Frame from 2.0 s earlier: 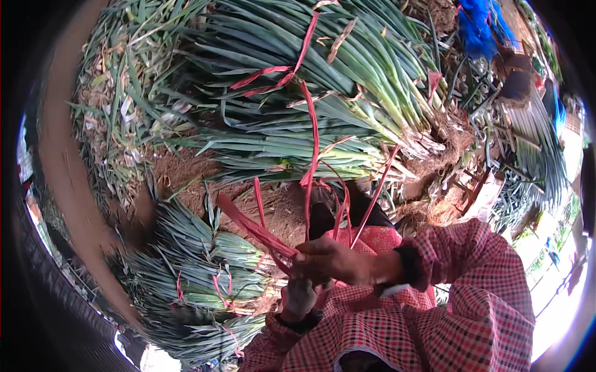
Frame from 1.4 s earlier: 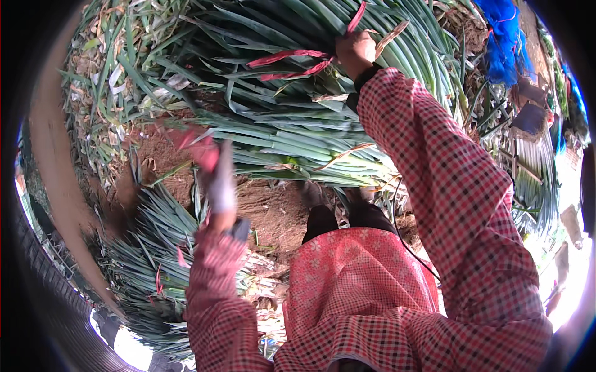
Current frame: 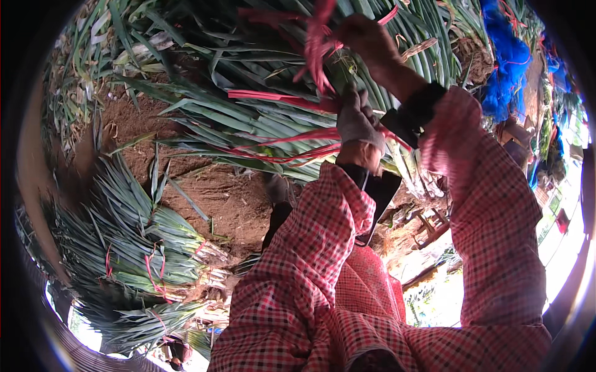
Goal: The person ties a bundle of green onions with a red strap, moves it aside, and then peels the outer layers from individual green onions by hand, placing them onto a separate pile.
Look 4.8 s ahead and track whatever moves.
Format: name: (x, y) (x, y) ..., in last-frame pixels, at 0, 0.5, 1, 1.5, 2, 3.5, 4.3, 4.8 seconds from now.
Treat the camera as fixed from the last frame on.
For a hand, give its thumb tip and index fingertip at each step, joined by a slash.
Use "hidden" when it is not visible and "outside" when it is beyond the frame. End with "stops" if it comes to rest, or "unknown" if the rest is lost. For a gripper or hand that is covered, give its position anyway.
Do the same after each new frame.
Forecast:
bunch of red plastic straps: (315, 116) (313, 99) (328, 105) (328, 105) (327, 117) outside (401, 285) hidden
red plastic strap: (319, 39) (343, 59) (337, 81) hidden hidden hidden hidden hidden
left hand: (345, 85)/(352, 85) (324, 54)/(342, 53) (349, 68)/(357, 75) (342, 67)/(347, 63) (353, 102)/(358, 98) outside (321, 255)/(318, 251) (310, 278)/(303, 268)
right hand: (338, 40)/(331, 36) (381, 135)/(373, 137) (331, 59)/(328, 57) (325, 67)/(327, 61) (308, 72)/(315, 76) outside (483, 287)/(482, 282) (557, 236)/(562, 240)

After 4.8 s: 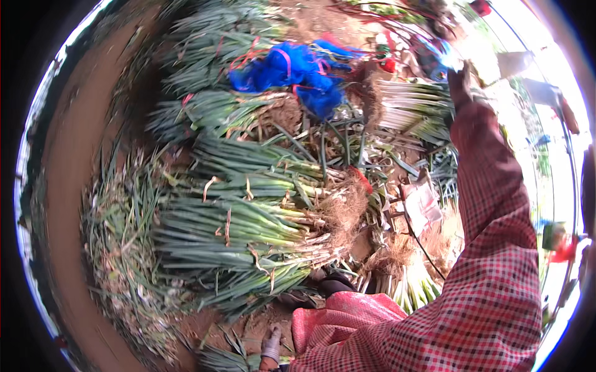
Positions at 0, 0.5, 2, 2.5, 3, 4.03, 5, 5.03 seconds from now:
bundle of green onions: (263, 362) (263, 362) (263, 362) (251, 357) (245, 356) (271, 195) (261, 202) (261, 202)
red plastic strap: (291, 362) (291, 362) (291, 362) (269, 354) (273, 327) (292, 194) stops
red plastic strap: hidden hidden hidden (240, 357) (233, 357) (233, 177) (250, 153) (248, 153)
left hand: (278, 325)/(280, 323) (296, 349)/(300, 346) (318, 359)/(316, 353) (330, 342)/(328, 337) (311, 312)/(311, 303) (276, 210)/(262, 199) (240, 181)/(236, 182) (241, 181)/(237, 183)
right hand: (451, 71)/(460, 59) (356, 278)/(345, 278) (302, 360)/(288, 360) (265, 346)/(263, 342) (305, 356)/(306, 354) (315, 232)/(306, 202) (316, 242)/(301, 228) (315, 243)/(301, 229)

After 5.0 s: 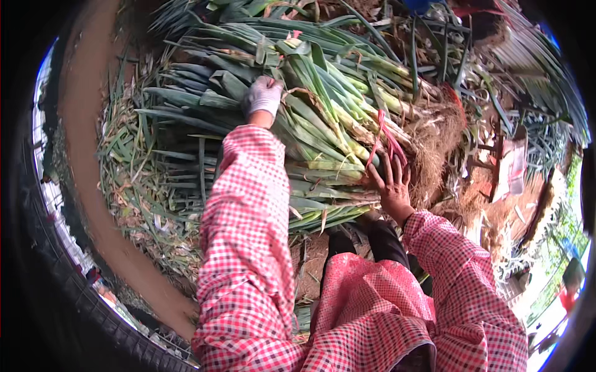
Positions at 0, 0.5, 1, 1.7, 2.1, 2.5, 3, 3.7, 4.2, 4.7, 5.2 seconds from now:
bundle of green onions: (312, 113) (291, 148) (302, 146) stops
red plastic strap: (385, 133) (385, 133) (385, 133) (388, 171) (383, 168) (392, 177) (377, 171) (374, 169) (376, 169) (385, 168) (370, 157)
red plastic strap: (293, 37) (245, 102) (239, 111) stops
left hand: (280, 82)/(274, 85) (229, 160)/(225, 157) (280, 158)/(260, 147) (368, 163)/(366, 161) (365, 163)/(360, 157) (361, 168)/(366, 154) (366, 158)/(372, 162) (374, 163)/(378, 164) (379, 175)/(376, 181) (376, 169)/(375, 173) (373, 159)/(373, 158)
right hand: (386, 186)/(371, 164) (391, 202)/(371, 187) (397, 169)/(399, 159) (393, 195)/(386, 188) (405, 173)/(404, 176) (387, 224)/(388, 224) (384, 208)/(386, 210) (382, 187)/(381, 181) (368, 186)/(365, 188) (369, 196)/(368, 190) (366, 147)/(379, 151)

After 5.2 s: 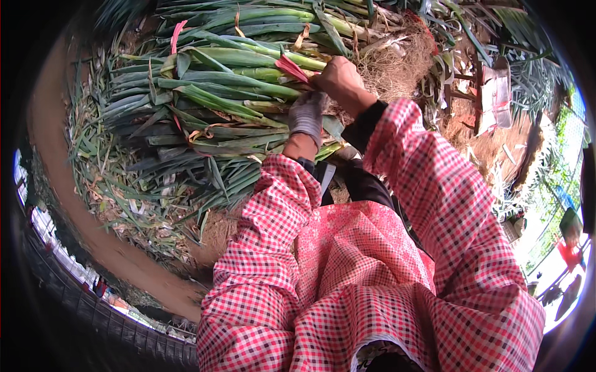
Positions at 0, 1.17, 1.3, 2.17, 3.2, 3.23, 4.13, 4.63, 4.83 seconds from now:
red plastic strap: (303, 76) (308, 69) (296, 64) (300, 66) (287, 78) (290, 76) (296, 70) (304, 74) (307, 71)
long knife with red-wrapped handle: hidden hidden hidden hidden (378, 12) (378, 12) (412, 36) (342, 96) (307, 72)
left hand: (319, 87)/(322, 87) (313, 71)/(313, 74) (301, 71)/(299, 72) (308, 70)/(305, 72) (290, 94)/(292, 97) (295, 89)/(297, 92) (304, 84)/(308, 86) (303, 94)/(306, 93) (307, 95)/(308, 94)
right hand: (309, 75)/(327, 78) (344, 107)/(343, 77) (339, 101)/(336, 70) (338, 101)/(336, 74) (381, 16)/(378, 15) (385, 13)/(383, 12) (477, 108)/(470, 102) (382, 133)/(386, 126) (353, 115)/(355, 103)

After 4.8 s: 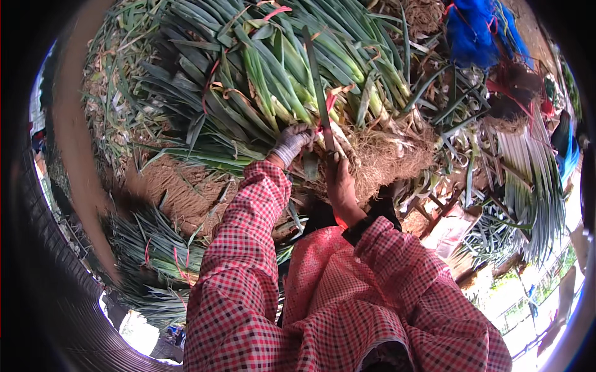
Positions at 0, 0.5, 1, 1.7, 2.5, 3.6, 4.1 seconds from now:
red plastic strap: (324, 116) (325, 120) (324, 126) (203, 105) (214, 69) (69, 267) hidden
red plastic strap: (219, 60) (219, 60) (219, 60) (219, 60) (207, 81) (82, 192) hidden
long knife with red-wrapped handle: (324, 116) (340, 144) (361, 115) (295, 135) (349, 151) (304, 126) (361, 173)
left hand: (310, 133)/(311, 133) (314, 132)/(318, 131) (308, 136)/(312, 134) (190, 116)/(185, 107) (210, 82)/(210, 83) (40, 277)/(42, 277) (139, 311)/(136, 307)
right hand: (330, 170)/(338, 164) (333, 200)/(344, 192) (329, 161)/(335, 159) (318, 194)/(319, 166) (347, 199)/(344, 192) (315, 154)/(331, 122) (403, 216)/(404, 208)

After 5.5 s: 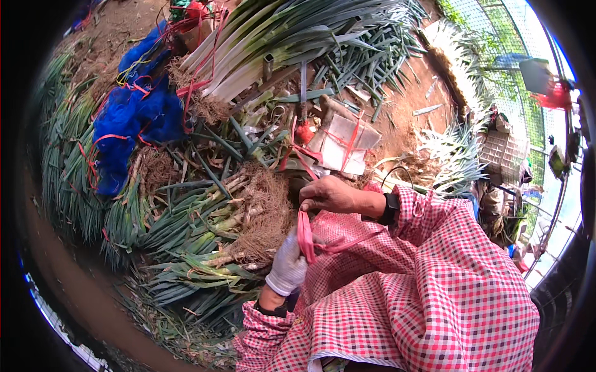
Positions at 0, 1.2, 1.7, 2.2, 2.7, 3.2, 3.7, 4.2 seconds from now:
red plastic strap: (305, 237) hidden (345, 213) hidden hidden hidden hidden hidden
left hand: (303, 242)/(302, 233) (306, 257)/(299, 249) (344, 248)/(343, 236) (313, 298)/(307, 290) (338, 281)/(334, 276) (381, 271)/(379, 266) (410, 212)/(407, 208) (302, 204)/(299, 200)
right hand: (308, 214)/(310, 210) (328, 258)/(330, 250) (349, 219)/(343, 219) (461, 140)/(455, 134) (359, 233)/(355, 227) (395, 252)/(392, 247) (346, 184)/(347, 180) (301, 189)/(301, 187)

